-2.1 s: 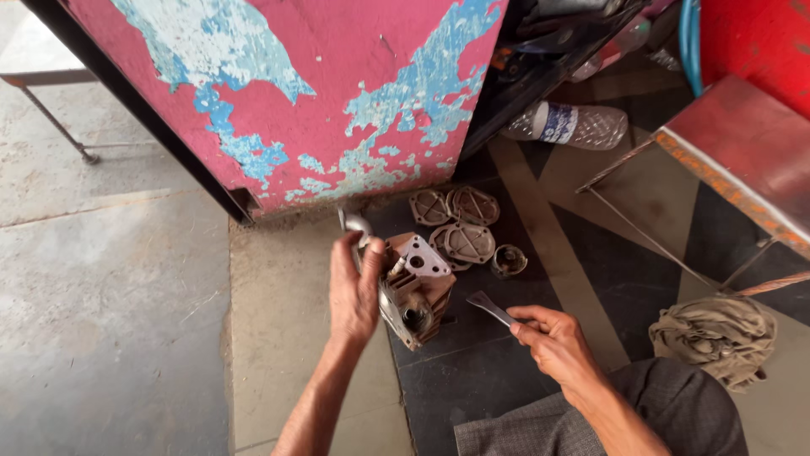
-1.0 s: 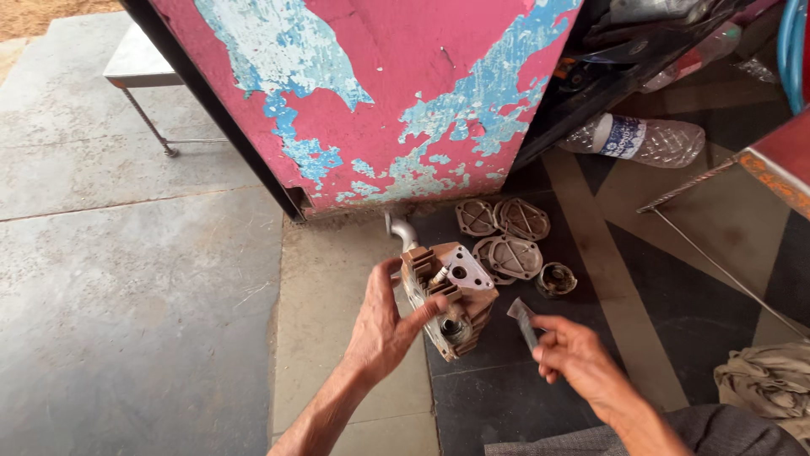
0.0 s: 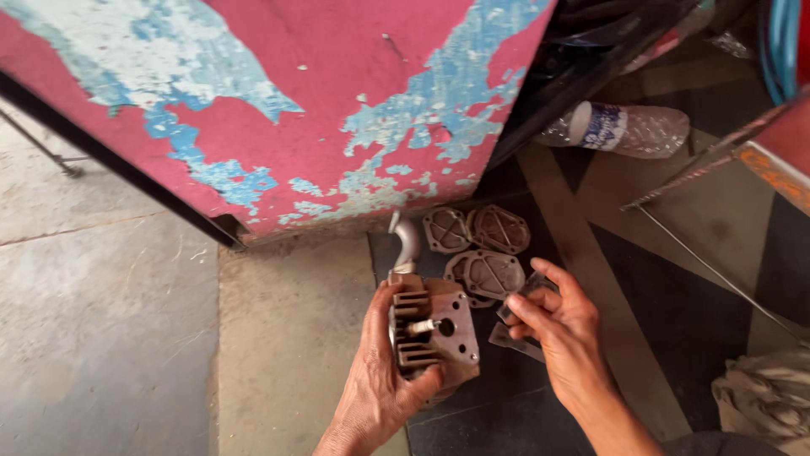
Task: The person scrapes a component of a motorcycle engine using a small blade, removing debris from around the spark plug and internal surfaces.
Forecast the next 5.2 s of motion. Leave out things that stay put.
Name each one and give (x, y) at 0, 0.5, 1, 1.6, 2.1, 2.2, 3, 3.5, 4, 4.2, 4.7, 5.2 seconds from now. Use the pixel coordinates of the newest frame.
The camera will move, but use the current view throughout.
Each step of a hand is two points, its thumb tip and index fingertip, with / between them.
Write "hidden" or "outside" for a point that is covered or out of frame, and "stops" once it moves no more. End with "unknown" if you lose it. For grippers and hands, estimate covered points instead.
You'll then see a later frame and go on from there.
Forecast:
finned engine cylinder head with spark plug: (432, 334) (425, 324) (424, 327) (427, 323) (425, 322) (423, 327) (426, 323) (425, 325) (425, 324) (424, 326) (422, 321) (415, 324)
small grey blade: (521, 296) (470, 262) (458, 260) (451, 256) (440, 257) (445, 255) (435, 249) (435, 249) (436, 252) (442, 253) (487, 303) (485, 315)
left hand: (436, 373)/(395, 287) (429, 344)/(374, 278) (428, 350)/(370, 280) (426, 351)/(367, 280) (426, 351)/(369, 279) (423, 354)/(367, 281) (424, 352)/(367, 285) (429, 353)/(366, 283) (425, 353)/(370, 284) (427, 356)/(367, 286) (427, 353)/(366, 280) (388, 313)/(378, 282)
right hand: (514, 301)/(529, 264) (458, 262)/(484, 234) (446, 258)/(470, 232) (440, 258)/(459, 231) (426, 266)/(441, 234) (433, 258)/(451, 228) (426, 260)/(432, 221) (427, 255)/(431, 219) (425, 262)/(434, 225) (435, 262)/(444, 229) (486, 298)/(506, 287) (500, 319)/(487, 312)

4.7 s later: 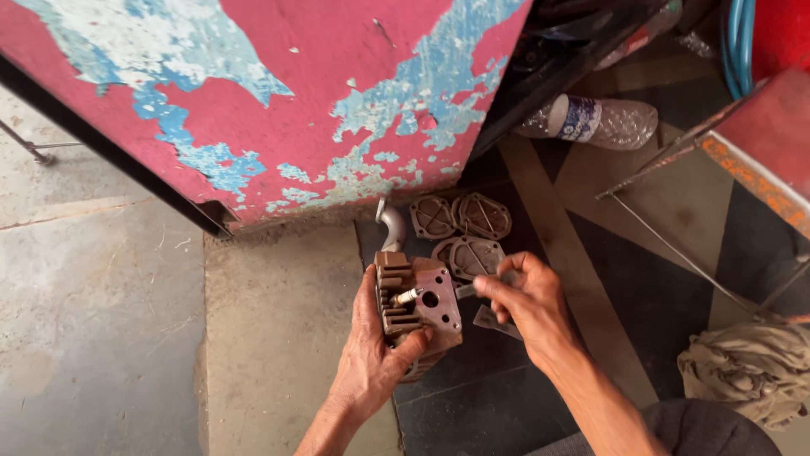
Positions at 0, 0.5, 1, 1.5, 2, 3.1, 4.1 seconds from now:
finned engine cylinder head with spark plug: (418, 309) (417, 310) (414, 309) (412, 307) (411, 313) (384, 300) (382, 294)
small grey blade: (481, 288) (480, 298) (467, 340) (457, 340) (455, 331) (434, 347) (410, 344)
left hand: (427, 333)/(366, 266) (390, 294)/(377, 269) (390, 294)/(377, 271) (385, 301)/(369, 269) (387, 301)/(370, 267) (388, 358)/(329, 286) (390, 355)/(340, 300)
right hand: (480, 282)/(499, 272) (493, 302)/(481, 295) (475, 350)/(460, 333) (467, 352)/(450, 333) (466, 341)/(452, 325) (436, 358)/(430, 333) (414, 356)/(403, 336)

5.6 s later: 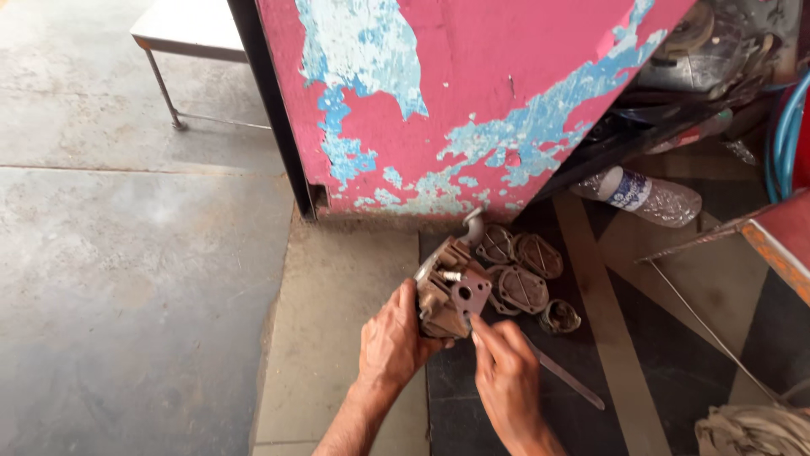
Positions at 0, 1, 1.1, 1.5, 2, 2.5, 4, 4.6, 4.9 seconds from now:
small grey blade: (473, 326) (469, 330) (471, 332) (465, 323) (464, 321) (460, 315) (460, 326) stops
right hand: (477, 336)/(473, 316) (471, 343)/(466, 321) (474, 342)/(469, 323) (465, 334)/(462, 315) (463, 332)/(461, 312) (461, 324)/(459, 307) (464, 337)/(458, 318) (461, 332)/(455, 313) (458, 331)/(452, 313)

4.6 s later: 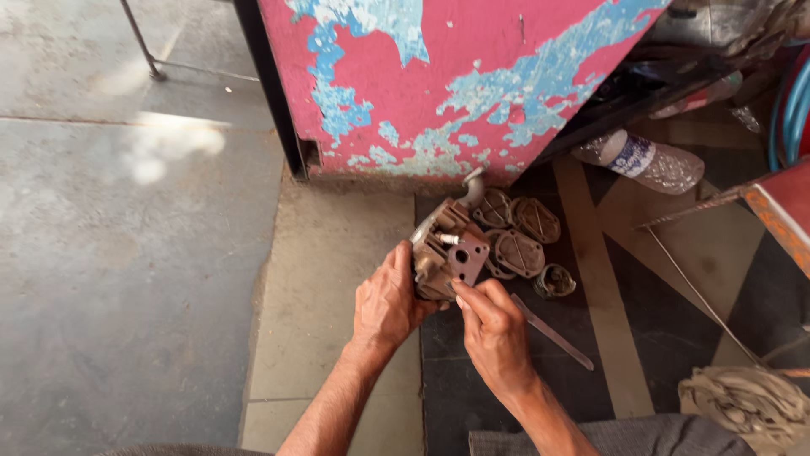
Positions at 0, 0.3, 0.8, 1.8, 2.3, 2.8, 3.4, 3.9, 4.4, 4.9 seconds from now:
small grey blade: (458, 293) (456, 292) (458, 301) (460, 298) (476, 293) (471, 305) (462, 296) (462, 294) (461, 299) (457, 291)
right hand: (460, 299)/(454, 281) (456, 299)/(451, 281) (462, 309)/(455, 288) (462, 304)/(455, 285) (478, 301)/(475, 282) (474, 314)/(471, 296) (464, 303)/(458, 286) (466, 302)/(461, 284) (464, 306)/(460, 287) (458, 298)/(455, 280)

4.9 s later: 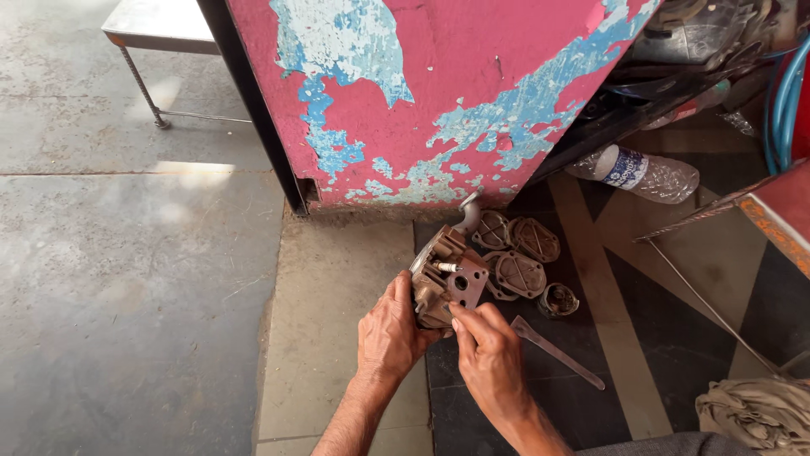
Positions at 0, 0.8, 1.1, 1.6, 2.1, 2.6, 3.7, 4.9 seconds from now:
small grey blade: (454, 314) (456, 328) (455, 325) (452, 301) (456, 308) (455, 304) stops
right hand: (455, 321)/(452, 303) (461, 334)/(453, 314) (460, 332)/(451, 313) (451, 308)/(448, 295) (458, 314)/(455, 297) (456, 308)/(453, 294) (458, 302)/(456, 288) (463, 307)/(457, 295)

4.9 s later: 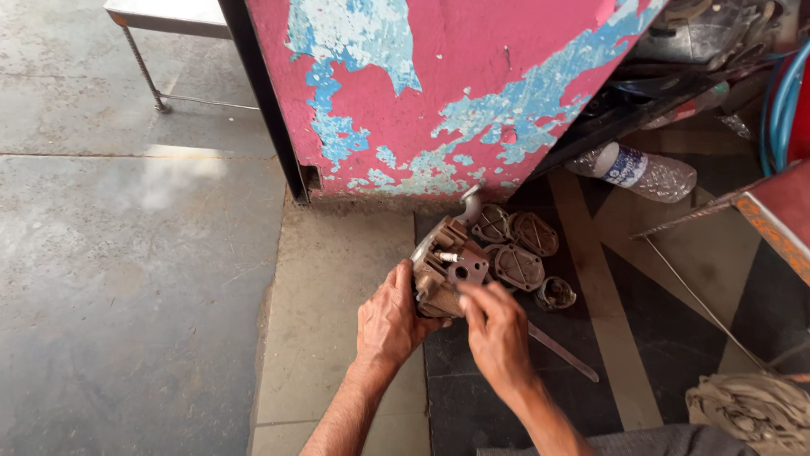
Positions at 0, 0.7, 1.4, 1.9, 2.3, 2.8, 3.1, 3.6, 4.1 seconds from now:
small grey blade: (462, 293) (456, 297) (456, 292) (456, 292) (460, 284) (458, 283) (460, 284) (460, 284) (464, 310)
right hand: (467, 301)/(460, 289) (454, 299)/(451, 283) (459, 298)/(451, 281) (459, 296)/(453, 278) (464, 289)/(455, 274) (463, 289)/(456, 272) (462, 288)/(456, 272) (459, 287)/(452, 275) (468, 319)/(465, 304)

